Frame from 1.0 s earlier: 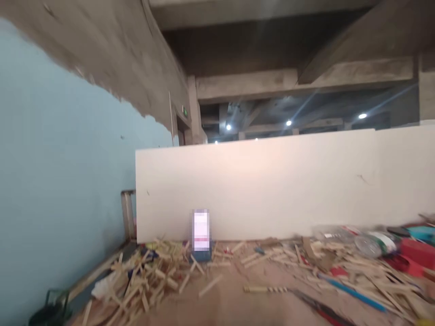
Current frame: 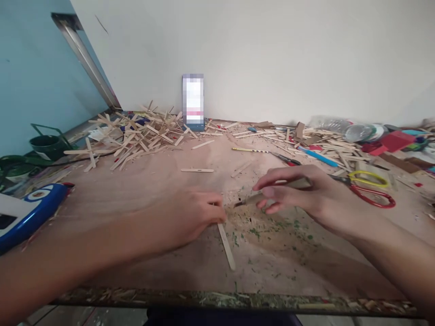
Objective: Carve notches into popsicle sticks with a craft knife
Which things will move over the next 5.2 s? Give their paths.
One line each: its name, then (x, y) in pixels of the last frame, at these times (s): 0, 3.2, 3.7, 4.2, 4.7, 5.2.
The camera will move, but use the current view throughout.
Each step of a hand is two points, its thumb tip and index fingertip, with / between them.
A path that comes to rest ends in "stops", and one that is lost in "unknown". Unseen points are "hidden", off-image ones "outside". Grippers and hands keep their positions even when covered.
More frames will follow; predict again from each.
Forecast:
wooden popsicle stick: (225, 243) hidden hidden (226, 227) (223, 231) (228, 230)
craft knife: (272, 192) hidden hidden (258, 216) (260, 223) (250, 222)

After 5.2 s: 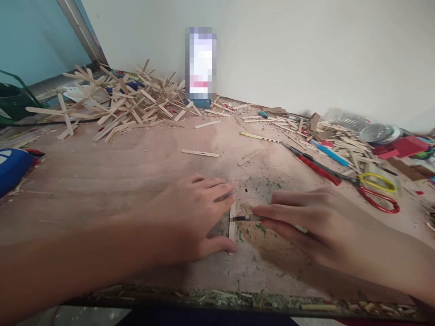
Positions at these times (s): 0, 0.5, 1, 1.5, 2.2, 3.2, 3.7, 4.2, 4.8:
craft knife: (261, 218) (256, 219) (254, 220) (251, 220) (252, 219) (251, 218) stops
right hand: (270, 223)/(253, 220) (268, 220)/(253, 221) (273, 222)/(259, 228) (274, 224)/(273, 239) (271, 219)/(265, 228) (273, 219)/(273, 232) (271, 216)/(267, 228) (274, 214)/(257, 224) (265, 217)/(244, 213)

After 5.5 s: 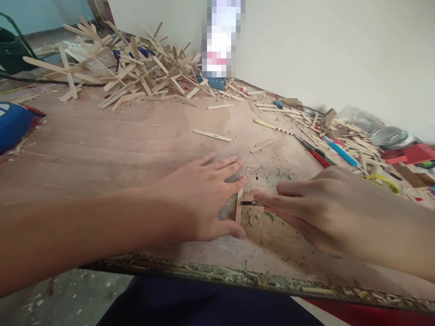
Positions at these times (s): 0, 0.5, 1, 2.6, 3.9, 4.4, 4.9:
right hand: (301, 205)/(276, 215) (290, 208)/(276, 216) (287, 206)/(260, 211) unknown

